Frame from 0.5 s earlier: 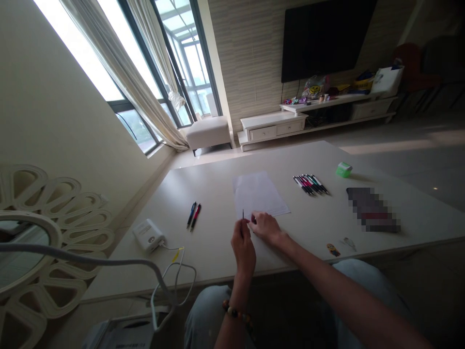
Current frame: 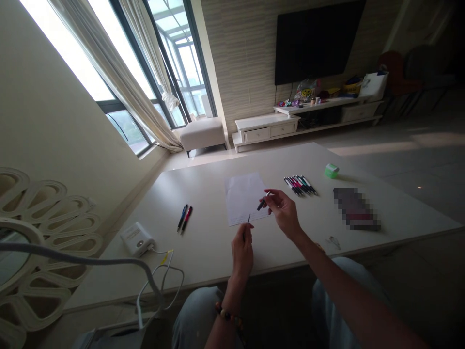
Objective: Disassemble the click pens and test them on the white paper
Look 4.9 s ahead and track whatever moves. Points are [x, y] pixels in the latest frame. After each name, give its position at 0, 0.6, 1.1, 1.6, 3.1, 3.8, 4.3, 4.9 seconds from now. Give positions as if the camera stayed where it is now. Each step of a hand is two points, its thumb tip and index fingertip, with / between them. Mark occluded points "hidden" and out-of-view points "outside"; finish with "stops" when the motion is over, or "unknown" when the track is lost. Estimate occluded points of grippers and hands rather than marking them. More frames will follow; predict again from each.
teal click pen: [246, 233] [247, 234] [249, 230] [249, 229] [250, 230] [243, 226] [263, 209] [296, 204]
black pen grip section: [262, 204] [254, 214] [254, 220] [253, 223] [254, 225] hidden hidden hidden
left hand: [249, 228]/[253, 231] [253, 228]/[256, 227] [254, 230]/[255, 227] [254, 229]/[256, 229] [255, 229]/[257, 228] [245, 226]/[248, 226] [254, 226]/[260, 227] [268, 237]/[269, 228]
right hand: [267, 198]/[265, 192] [258, 208]/[257, 204] [254, 213]/[256, 216] [253, 215]/[257, 219] [253, 220]/[254, 220] [250, 219]/[249, 218] [265, 203]/[262, 205] [307, 186]/[307, 197]

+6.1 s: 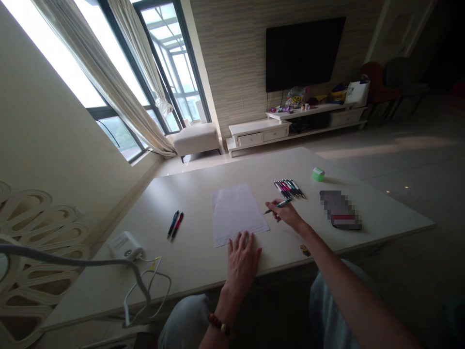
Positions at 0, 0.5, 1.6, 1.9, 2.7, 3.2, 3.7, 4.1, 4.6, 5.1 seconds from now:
teal click pen: [280, 205] [279, 211] [282, 196] [280, 190] stops
red click pen: [177, 225] [177, 225] [177, 225] [177, 225] [176, 223] [232, 218] [241, 228] [240, 227] [242, 227] [238, 228]
right hand: [270, 202]/[269, 209] [270, 213]/[267, 219] [281, 203]/[279, 189] [281, 195]/[281, 183] [272, 192]/[270, 192] [244, 218]/[243, 235] [246, 217]/[252, 229] [245, 215]/[252, 231] [248, 216]/[254, 229] [244, 218]/[249, 231]

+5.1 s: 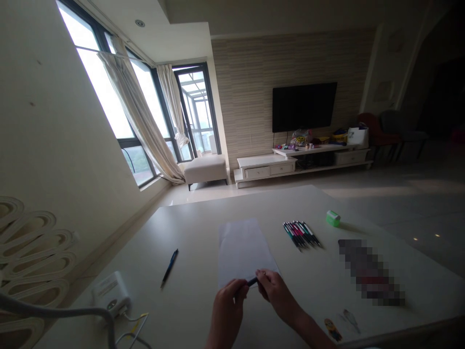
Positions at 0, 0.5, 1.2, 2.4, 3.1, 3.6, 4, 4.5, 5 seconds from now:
black pen grip section: hidden hidden hidden hidden hidden [257, 277] [267, 261] [279, 298] [274, 301]
left hand: [246, 285]/[250, 291] [244, 287]/[249, 290] [248, 286]/[252, 289] [248, 288]/[252, 290] [248, 288]/[252, 289] [248, 286]/[253, 281] [251, 284]/[256, 290] [249, 281]/[253, 287] [257, 287]/[261, 295]
right hand: [256, 269]/[261, 288] [254, 275]/[257, 285] [258, 276]/[259, 281] [260, 277]/[261, 279] [261, 275]/[264, 282] [262, 271]/[263, 269] [275, 255]/[275, 249] [272, 285]/[271, 277] [264, 269]/[264, 271]

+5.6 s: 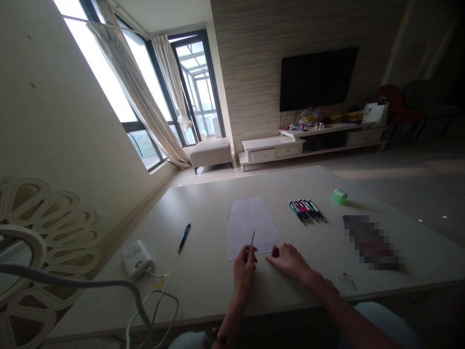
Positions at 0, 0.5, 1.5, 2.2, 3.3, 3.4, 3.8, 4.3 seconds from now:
red click pen: [249, 256] [261, 254] [258, 263] [254, 265] [254, 265] [254, 265] [255, 260] [255, 254]
thin pen ink refill: [253, 238] [265, 243] [266, 268] [265, 268] [265, 268] [265, 268] [264, 261] [277, 230]
left hand: [255, 247]/[257, 253] [265, 252]/[268, 261] [262, 252]/[260, 253] [225, 241]/[226, 256] [223, 258]/[223, 263] [238, 259]/[238, 265] [254, 262]/[252, 266] [257, 258]/[259, 261]
right hand: [269, 256]/[273, 259] [263, 247]/[263, 252] [272, 245]/[271, 247] [291, 241]/[296, 250] [293, 253]/[294, 256] [280, 261]/[282, 265] [269, 271]/[269, 268] [273, 235]/[273, 240]

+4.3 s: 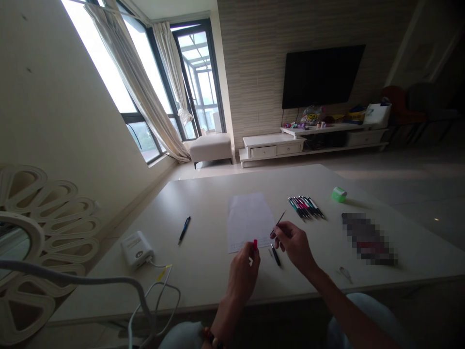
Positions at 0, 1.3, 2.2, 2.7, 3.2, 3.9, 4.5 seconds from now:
thin pen ink refill: [278, 224] [266, 243] [255, 236] [256, 237] [265, 240] stops
right hand: [274, 229]/[273, 234] [263, 246]/[264, 249] [270, 253]/[267, 250] [265, 243]/[264, 243] [272, 232]/[273, 231] [273, 232]/[274, 228] [266, 242]/[266, 238]

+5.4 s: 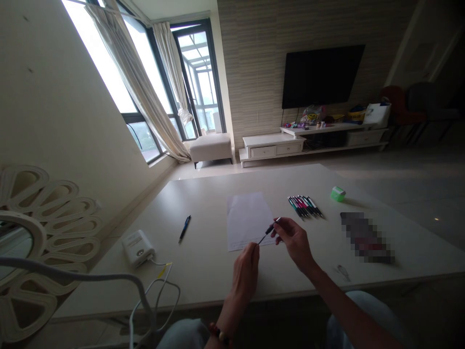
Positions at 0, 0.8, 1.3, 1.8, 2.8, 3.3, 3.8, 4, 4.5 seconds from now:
red click pen: [256, 247] [259, 249] [261, 248] [264, 249] [253, 250] [296, 223] [308, 231] [310, 230] [274, 227]
black pen grip section: [271, 228] [265, 244] [267, 245] [269, 246] hidden hidden hidden hidden hidden
left hand: [258, 249]/[261, 256] [260, 254]/[263, 249] [260, 254]/[263, 250] [263, 255]/[267, 251] [251, 240]/[255, 242] [277, 255]/[282, 260] [286, 264]/[288, 268] [274, 262]/[279, 262] [249, 266]/[247, 250]
right hand: [276, 226]/[275, 222] [264, 240]/[273, 249] [270, 240]/[279, 254] [274, 241]/[283, 254] [273, 245]/[267, 241] [299, 217]/[296, 217] [321, 212]/[322, 222] [323, 212]/[323, 221] [277, 213]/[267, 224]

